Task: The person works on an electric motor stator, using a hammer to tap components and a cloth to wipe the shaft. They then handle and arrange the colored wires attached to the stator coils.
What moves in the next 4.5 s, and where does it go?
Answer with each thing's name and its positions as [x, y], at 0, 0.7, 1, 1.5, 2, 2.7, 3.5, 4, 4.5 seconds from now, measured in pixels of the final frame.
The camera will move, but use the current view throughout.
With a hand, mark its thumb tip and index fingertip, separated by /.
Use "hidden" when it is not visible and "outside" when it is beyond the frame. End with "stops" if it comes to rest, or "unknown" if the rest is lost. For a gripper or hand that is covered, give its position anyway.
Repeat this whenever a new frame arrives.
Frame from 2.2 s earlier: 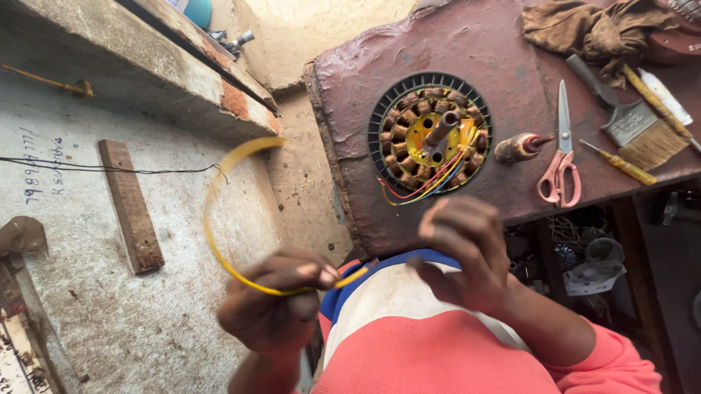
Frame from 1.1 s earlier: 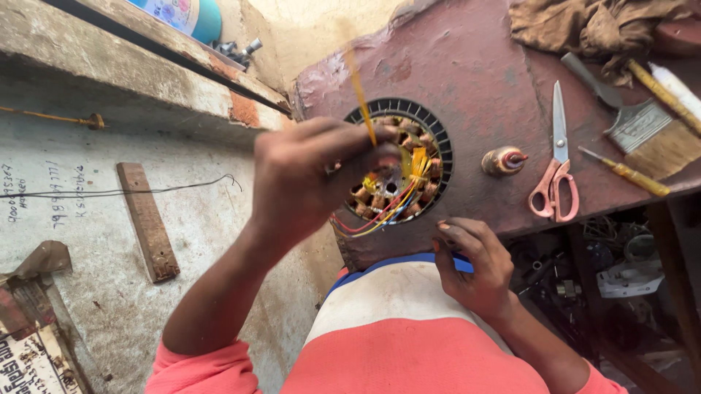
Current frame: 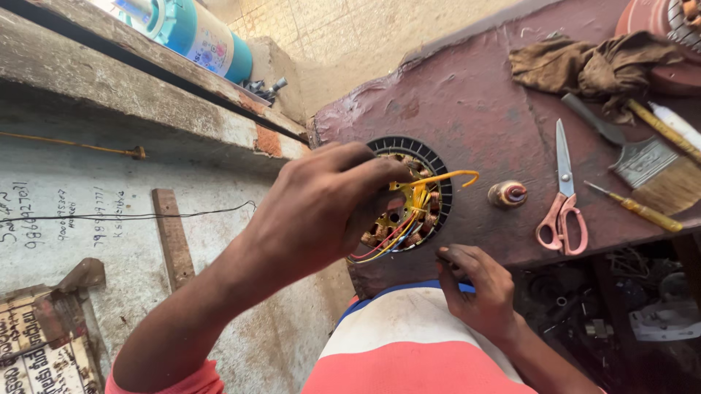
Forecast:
long yellow wire: [425, 181] [407, 195] [398, 176] [368, 154] [406, 151] [407, 178] [420, 179] [418, 181] [407, 189]
bundle of colored stator wires: [390, 242] [390, 242] [390, 242] [390, 242] [390, 242] [390, 242] [390, 242] [390, 242] [396, 256]
left hand: [399, 201]/[406, 172] [370, 203]/[370, 184] [367, 213]/[361, 196] [373, 210]/[363, 193] [382, 196]/[361, 175] [387, 190]/[384, 177] [388, 195]/[384, 179] [335, 261]/[328, 245] [388, 266]/[384, 250]
right hand: [442, 261]/[448, 250] [445, 252]/[457, 240] [404, 210]/[407, 199] [393, 204]/[391, 186] [409, 202]/[417, 187] [449, 204]/[459, 192] [431, 220]/[433, 206] [421, 225]/[414, 219] [418, 241]/[401, 226]

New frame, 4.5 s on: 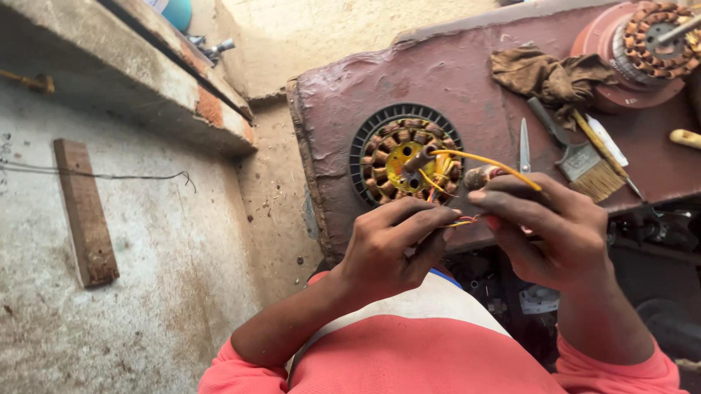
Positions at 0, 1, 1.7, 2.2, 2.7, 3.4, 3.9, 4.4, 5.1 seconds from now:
bundle of colored stator wires: [447, 222] [465, 214] [463, 224] [462, 218] [447, 195] [450, 182] [454, 175] stops
left hand: [448, 231]/[453, 213] [455, 242]/[465, 217] [458, 232]/[464, 217] [461, 243]/[465, 221] [455, 217]/[451, 203] [437, 197]/[442, 177] [439, 196]/[453, 173] [442, 194]/[446, 176] [443, 191]/[447, 172]
right hand: [485, 206]/[482, 188] [485, 222]/[483, 210] [484, 234]/[497, 222] [483, 226]/[480, 217] [512, 211]/[510, 208] [461, 184]/[466, 179] [466, 183]/[471, 165] [469, 190]/[454, 176] [466, 194]/[463, 178]

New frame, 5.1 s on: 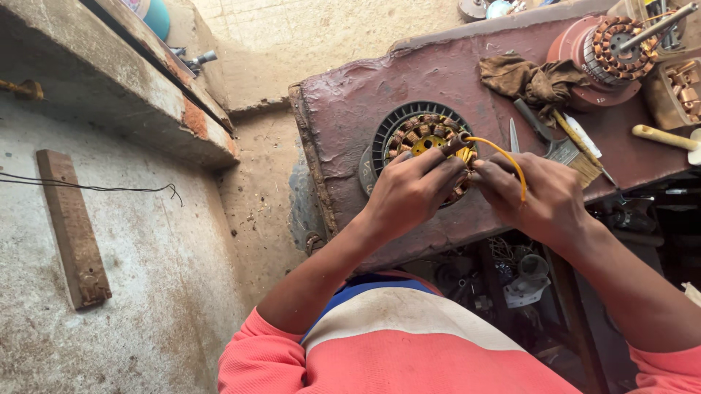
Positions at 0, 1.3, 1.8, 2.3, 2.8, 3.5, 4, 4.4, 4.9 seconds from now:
bundle of colored stator wires: [468, 166] [465, 167] [466, 171] [470, 172] [468, 170] [468, 174] [465, 170] [465, 181] [456, 201]
left hand: [456, 181]/[460, 163] [452, 179]/[458, 165] [459, 181]/[462, 166] [457, 183]/[462, 167] [455, 184]/[460, 169] [457, 185]/[463, 171] [455, 180]/[457, 167] [454, 200]/[458, 183] [442, 222]/[455, 200]
right hand: [479, 181]/[479, 166] [470, 172]/[465, 172] [470, 180]/[475, 172] [473, 180]/[470, 177] [476, 183]/[481, 173] [490, 199]/[477, 179] [487, 194]/[476, 177] [469, 179]/[469, 173] [459, 189]/[471, 183]

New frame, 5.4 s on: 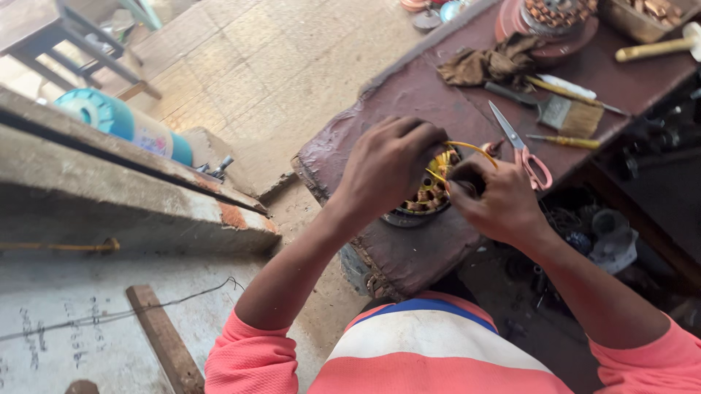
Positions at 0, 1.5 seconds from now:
long yellow wire: [466, 144] [476, 90]
right hand: [450, 189]/[454, 182] [443, 175]/[441, 167]

